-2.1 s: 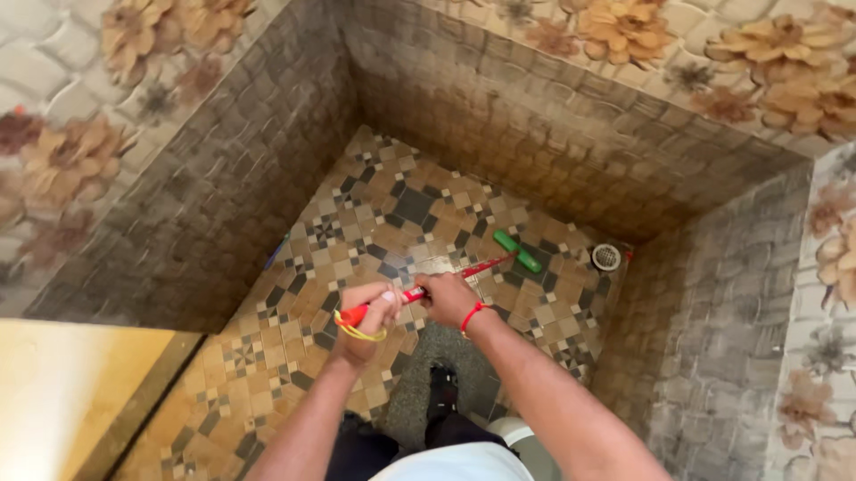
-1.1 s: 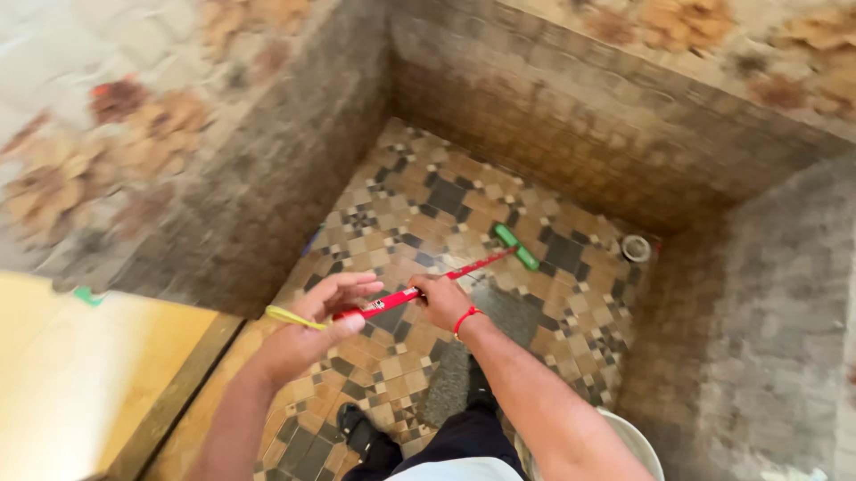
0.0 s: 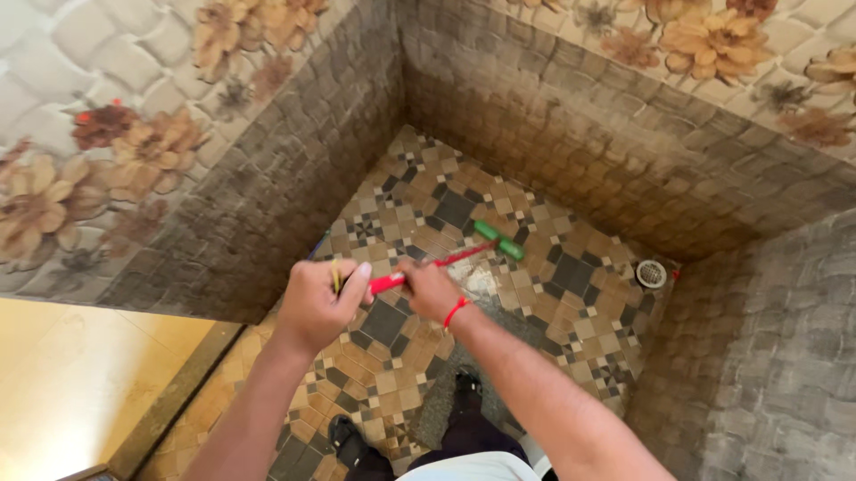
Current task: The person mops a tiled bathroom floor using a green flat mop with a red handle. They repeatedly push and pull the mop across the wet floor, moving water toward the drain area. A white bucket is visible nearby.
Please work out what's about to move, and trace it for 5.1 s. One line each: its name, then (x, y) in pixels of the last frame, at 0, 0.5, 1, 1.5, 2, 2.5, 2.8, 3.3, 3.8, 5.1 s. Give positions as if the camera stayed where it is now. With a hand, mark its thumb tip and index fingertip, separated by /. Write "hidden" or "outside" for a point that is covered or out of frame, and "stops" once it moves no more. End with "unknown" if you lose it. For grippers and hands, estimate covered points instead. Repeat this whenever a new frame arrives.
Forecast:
green flat mop with red handle: (441, 262) (590, 221) (589, 277) (487, 264) (322, 295) (385, 292) (488, 282) (536, 270) (400, 252) (428, 276)
left hand: (366, 270)/(367, 297) (564, 200)/(543, 221) (541, 260)/(532, 280) (426, 259)/(416, 290) (186, 307)/(194, 343) (293, 290)/(292, 318) (438, 290)/(429, 314) (492, 280)/(479, 299) (367, 305)/(357, 340) (407, 303)/(403, 318)
right hand: (405, 286)/(399, 276) (537, 237)/(535, 227) (537, 288)/(536, 276) (441, 274)/(435, 263) (284, 310)/(277, 301) (350, 302)/(351, 287) (445, 298)/(449, 286) (493, 295)/(492, 283) (383, 294)/(378, 282) (410, 302)/(403, 287)

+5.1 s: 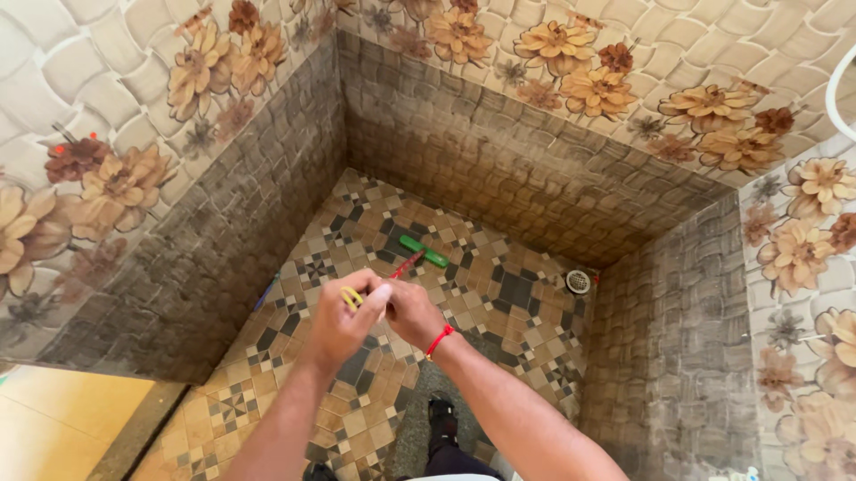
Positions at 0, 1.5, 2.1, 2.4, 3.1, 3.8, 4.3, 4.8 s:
green flat mop with red handle: (397, 274) (394, 277) (389, 286) (395, 275) (399, 273) (447, 217) (441, 231) (372, 274)
left hand: (384, 290)/(381, 306) (370, 352)/(346, 325) (375, 328)/(376, 334) (378, 318)/(368, 321) (385, 323)/(371, 336) (443, 242)/(434, 257) (426, 247)/(418, 259) (357, 274)/(361, 285)
right hand: (380, 306)/(374, 292) (365, 320)/(364, 302) (372, 327)/(360, 310) (376, 308)/(369, 297) (367, 317)/(376, 310) (415, 263)/(422, 256) (405, 267)/(404, 258) (355, 284)/(355, 275)

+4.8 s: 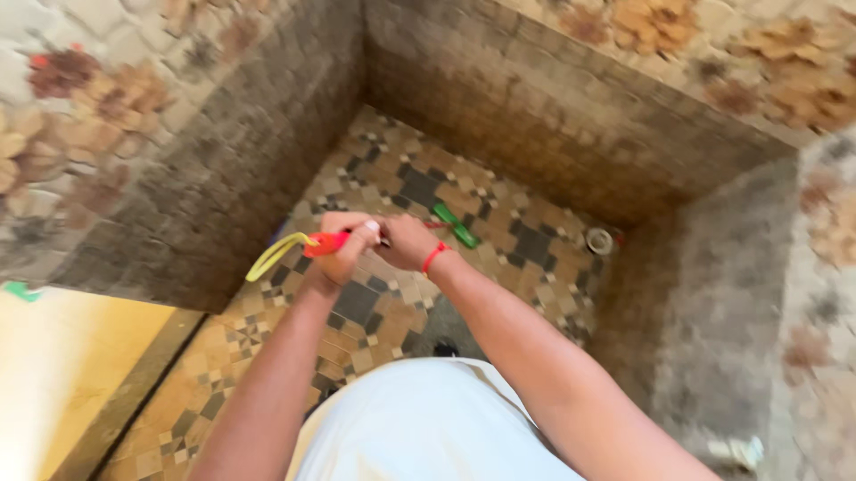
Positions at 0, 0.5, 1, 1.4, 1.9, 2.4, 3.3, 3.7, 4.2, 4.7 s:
green flat mop with red handle: (388, 232) (423, 240) (422, 240) (440, 231) (486, 203) (439, 226) (389, 217) (459, 167) (475, 138) (419, 185)
left hand: (372, 229)/(375, 241) (376, 258)/(374, 272) (343, 269)/(339, 227) (360, 253)/(339, 266) (419, 229)/(416, 232) (371, 250)/(357, 264) (321, 269)/(321, 275) (398, 199)/(395, 205) (433, 166)/(435, 146) (358, 214)/(353, 197)
right hand: (370, 242)/(371, 232) (376, 261)/(368, 249) (349, 263)/(360, 253) (381, 261)/(385, 251) (440, 232)/(441, 223) (395, 259)/(392, 254) (354, 259)/(347, 249) (419, 208)/(418, 200) (442, 182)/(439, 175) (382, 228)/(379, 220)

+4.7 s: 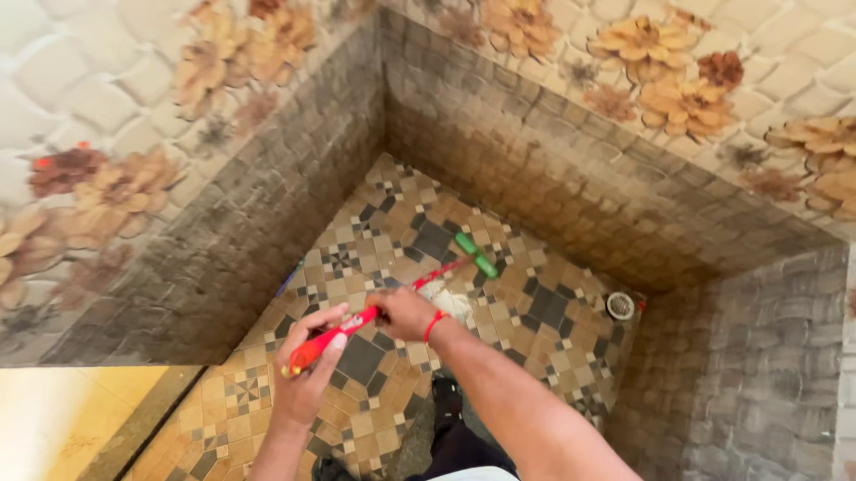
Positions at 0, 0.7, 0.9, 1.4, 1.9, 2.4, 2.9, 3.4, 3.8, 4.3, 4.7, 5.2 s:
green flat mop with red handle: (417, 285) (314, 366) (330, 362) (425, 302) (480, 244) (468, 249) (405, 310) (347, 351) (340, 354) (344, 353) (356, 336) (368, 343)
left hand: (342, 339)/(339, 315) (249, 414)/(262, 437) (281, 423)/(292, 428) (397, 344)/(396, 363) (489, 278)/(479, 295) (460, 280)/(452, 295) (361, 365)/(354, 382) (292, 416)/(295, 427) (275, 430)/(286, 430) (288, 430)/(290, 435) (304, 400)/(299, 410) (321, 407)/(318, 414)
right hand: (375, 321)/(373, 312) (290, 407)/(272, 397) (318, 400)/(311, 392) (396, 346)/(399, 338) (455, 286)/(450, 277) (438, 284)/(433, 274) (382, 344)/(371, 327) (335, 369)/(330, 353) (323, 368)/(315, 350) (319, 364)/(315, 345) (341, 362)/(327, 319) (354, 369)/(340, 326)

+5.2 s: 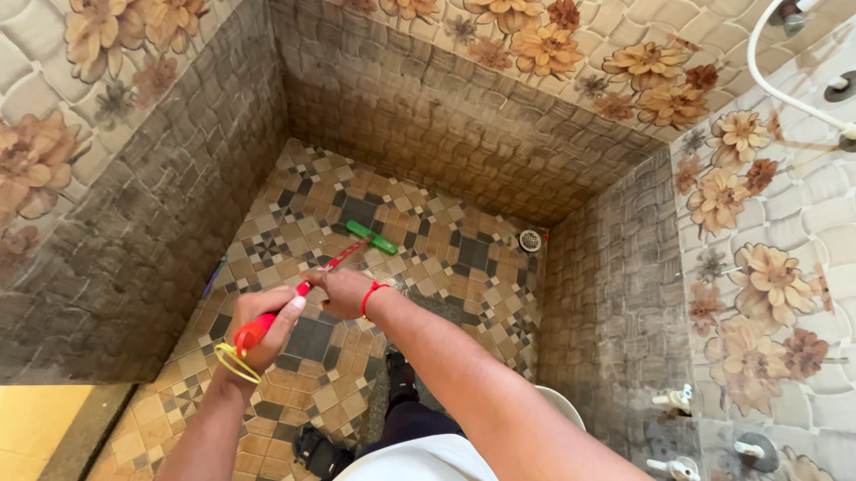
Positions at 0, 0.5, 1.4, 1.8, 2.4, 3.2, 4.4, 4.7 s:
green flat mop with red handle: (330, 266) (340, 277) (393, 185) (410, 147) (408, 121) (412, 117) (422, 137) (398, 173)
left hand: (301, 301)/(299, 314) (319, 317)/(319, 320) (405, 207)/(395, 217) (426, 167)/(412, 176) (427, 95)/(417, 110) (432, 91)/(422, 106) (424, 135)/(414, 148) (402, 183)/(395, 194)
right hand: (323, 305)/(301, 272) (332, 313)/(317, 293) (374, 225)/(380, 221) (391, 185)/(396, 181) (388, 146)/(395, 137) (395, 140)/(402, 130) (387, 171)/(392, 161) (366, 210)/(372, 199)

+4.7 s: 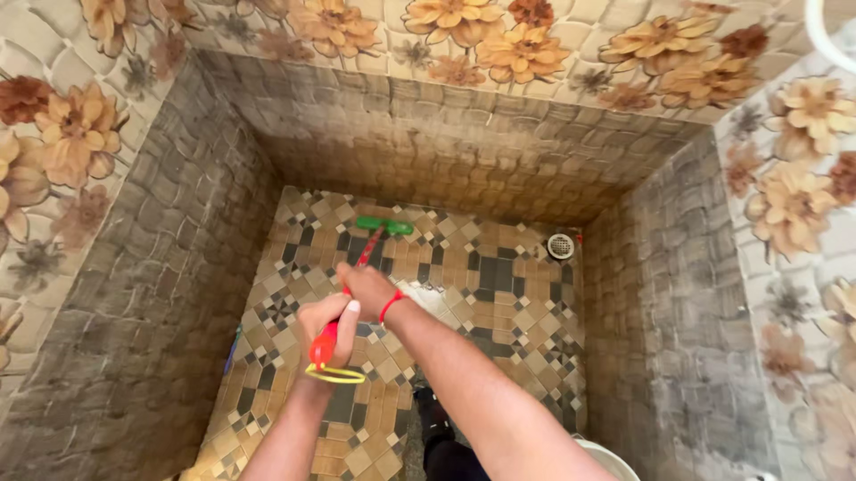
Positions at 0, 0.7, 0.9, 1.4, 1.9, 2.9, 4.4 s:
green flat mop with red handle: (361, 263) (286, 445) outside (242, 473) (195, 459) (266, 451) (338, 431)
left hand: (353, 304)/(348, 318) outside outside outside outside outside outside
right hand: (341, 297)/(347, 281) (281, 464)/(285, 439) (267, 471)/(270, 439) (257, 445)/(251, 425) (238, 423)/(237, 409) (285, 444)/(289, 419) (343, 430)/(346, 413)

